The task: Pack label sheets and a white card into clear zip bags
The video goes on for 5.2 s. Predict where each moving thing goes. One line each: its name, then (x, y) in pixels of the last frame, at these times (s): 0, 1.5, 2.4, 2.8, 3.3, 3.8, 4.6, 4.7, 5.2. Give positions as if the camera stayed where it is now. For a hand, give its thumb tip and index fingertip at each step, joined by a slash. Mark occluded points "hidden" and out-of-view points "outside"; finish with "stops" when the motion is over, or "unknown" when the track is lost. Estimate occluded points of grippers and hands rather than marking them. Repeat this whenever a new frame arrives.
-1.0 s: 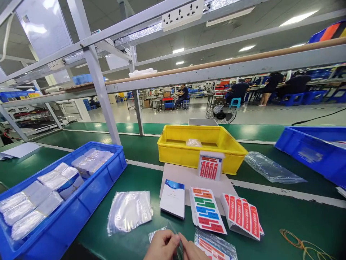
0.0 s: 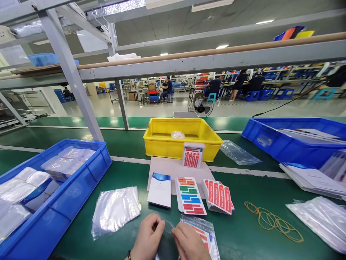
white card with blue top: (160, 189) (168, 231) (187, 233) (200, 234) (197, 233) (196, 234) stops
multicolour label sheet: (190, 196) (190, 194) (172, 228) (186, 228) (182, 226) stops
left hand: (164, 224)/(164, 234) (164, 222)/(172, 229) (168, 220)/(173, 230) (185, 218)/(190, 223) (184, 216)/(188, 222) stops
right hand: (176, 235)/(170, 238) (194, 209)/(192, 210) (212, 210)/(206, 205) (224, 204)/(219, 204) (221, 201)/(221, 207) unknown

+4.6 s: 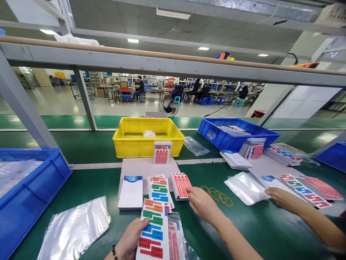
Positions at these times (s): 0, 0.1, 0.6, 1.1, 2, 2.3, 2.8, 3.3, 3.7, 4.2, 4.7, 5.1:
clear zip bag: hidden hidden hidden hidden hidden (158, 243) (153, 229) (149, 240) (149, 240) (144, 243) (162, 243) (168, 241)
white card with blue top: (166, 231) (166, 232) (166, 233) (167, 234) (172, 234) (168, 207) (167, 222) hidden hidden hidden hidden hidden
multicolour label sheet: (152, 229) (153, 229) (152, 230) (152, 229) (158, 221) (166, 191) (157, 208) (155, 236) (154, 236) (152, 241) hidden hidden
red label sheet: (182, 185) (182, 185) (182, 185) (182, 183) (156, 231) (160, 198) (152, 216) (148, 247) (147, 245) (140, 248) (157, 249) (165, 249)
left hand: (154, 217)/(157, 220) (154, 217)/(157, 221) (153, 217)/(157, 220) (152, 216)/(157, 220) (157, 226)/(162, 227) (155, 232)/(158, 241) (153, 222)/(152, 229) (153, 220)/(150, 219) (152, 219)/(148, 226) (154, 225)/(152, 232) (140, 211)/(145, 211) (127, 220)/(132, 219)
right hand: (191, 196)/(187, 199) (191, 197)/(187, 199) (184, 197)/(187, 198) (192, 192)/(185, 192) (167, 215)/(164, 212) (173, 192)/(172, 187) (163, 203)/(162, 191) (159, 224)/(156, 222) (157, 221)/(161, 228) (154, 225)/(157, 233) (160, 244)/(158, 222) (153, 259)/(156, 224)

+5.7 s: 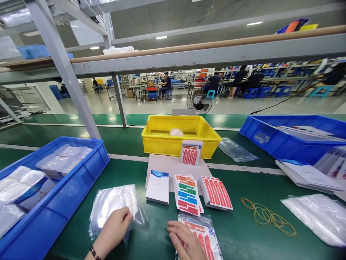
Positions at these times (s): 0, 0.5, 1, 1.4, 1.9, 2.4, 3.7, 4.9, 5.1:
clear zip bag: (121, 209) (150, 237) (161, 238) (166, 240) (164, 236) (158, 237) hidden hidden hidden
white card with blue top: (158, 186) (158, 186) (158, 186) (158, 186) (158, 186) (158, 185) (167, 228) (170, 226) (169, 224)
multicolour label sheet: (187, 194) (187, 194) (187, 194) (187, 194) (187, 194) (187, 194) (187, 192) (179, 226) (180, 218)
red label sheet: (217, 192) (217, 192) (217, 192) (217, 192) (217, 192) (217, 192) (217, 192) (185, 216) (181, 221)
left hand: (131, 213)/(128, 224) (163, 219)/(160, 236) (167, 227)/(164, 237) (169, 229)/(161, 240) (159, 220)/(163, 225) (155, 222)/(149, 234) (163, 216)/(171, 225) (175, 200)/(187, 211) (181, 211)/(187, 214)
right hand: (171, 233)/(166, 229) (169, 235)/(159, 220) (170, 231)/(167, 241) (173, 224)/(173, 236) (173, 227)/(169, 233) (162, 201)/(159, 194) (192, 210)/(184, 205) (187, 232)/(181, 225) (178, 237)/(176, 234)

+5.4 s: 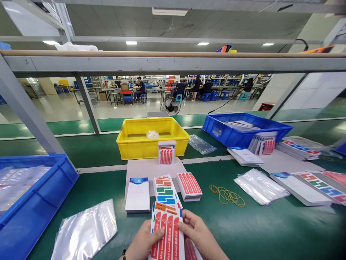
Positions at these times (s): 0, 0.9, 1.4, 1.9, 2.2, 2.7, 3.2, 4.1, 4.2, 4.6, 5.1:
clear zip bag: hidden (165, 233) (166, 245) (163, 249) (176, 247) (180, 245) (183, 246) stops
multicolour label sheet: (165, 225) (164, 215) (165, 239) (164, 243) (174, 232) hidden hidden hidden hidden hidden hidden
red label sheet: (165, 237) (165, 226) (167, 255) (164, 259) (177, 254) (178, 251) (184, 253) stops
clear zip bag: hidden hidden hidden hidden (85, 237) (85, 237) (87, 232) outside outside outside outside
left hand: (165, 228)/(171, 228) (162, 223)/(159, 230) (162, 223)/(158, 225) (164, 226)/(161, 234) (159, 221)/(159, 212) (144, 216)/(148, 215) (91, 242)/(84, 254) (146, 236)/(143, 255) (148, 238)/(143, 256) (151, 246)/outside (140, 255)/(140, 255)
right hand: (180, 217)/(175, 211) (172, 209)/(168, 198) (170, 227)/(164, 216) (165, 227)/(168, 234) (177, 215)/(178, 223) (168, 251)/(166, 226) (172, 243)/(167, 240) (147, 254)/(141, 244) (148, 250)/(146, 258) (158, 231)/(156, 240) (154, 246)/(154, 254)

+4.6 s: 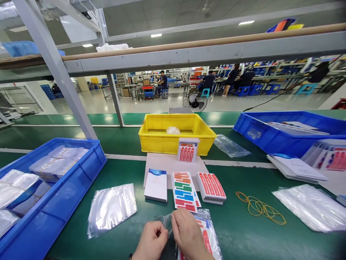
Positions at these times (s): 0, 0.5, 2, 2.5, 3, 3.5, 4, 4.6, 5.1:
clear zip bag: (165, 237) (162, 238) hidden hidden hidden hidden hidden (188, 231) (183, 220)
white card with blue top: (156, 184) (156, 184) (157, 237) (197, 235) (196, 229) (192, 226) (187, 230) (197, 198) (193, 215)
multicolour label sheet: (184, 191) (184, 191) (165, 222) (182, 231) (182, 223) (180, 216) (180, 208) (196, 182) (183, 200)
red label sheet: (212, 185) (212, 185) (212, 185) (210, 182) (210, 182) (218, 188) (182, 215) (192, 189) (184, 210)
left hand: (167, 228)/(161, 239) (157, 232)/(157, 232) (156, 208)/(167, 216) (181, 219)/(189, 227) (183, 210)/(188, 217) (177, 200)/(184, 207) (182, 209)/(186, 209) (179, 220)/(180, 226) (177, 207)/(176, 213)
right hand: (175, 217)/(172, 225) (170, 228)/(170, 235) (170, 238)/(165, 229) (205, 181)/(215, 183) (205, 181)/(213, 187) (225, 181)/(223, 185) (189, 204)/(193, 211) (204, 184)/(203, 180) (189, 197)/(188, 185)

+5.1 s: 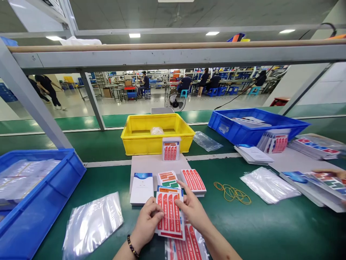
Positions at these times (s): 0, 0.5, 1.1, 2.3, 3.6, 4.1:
clear zip bag: (170, 224) (169, 237) (168, 239) (184, 233) stops
multicolour label sheet: (169, 202) (169, 226) (168, 230) hidden hidden hidden
red label sheet: (170, 214) (169, 244) (168, 247) (183, 241) stops
clear zip bag: hidden (93, 226) (93, 226) (93, 222) (141, 244) (149, 245)
left hand: (164, 211)/(163, 217) (166, 213)/(163, 213) (169, 218)/(167, 224) (101, 225)/(97, 235) (152, 224)/(149, 240) (152, 227)/(147, 242)
right hand: (174, 198)/(173, 186) (174, 217)/(168, 208) (169, 218)/(172, 225) (173, 231)/(170, 221) (156, 236)/(157, 244) (156, 225)/(154, 222)

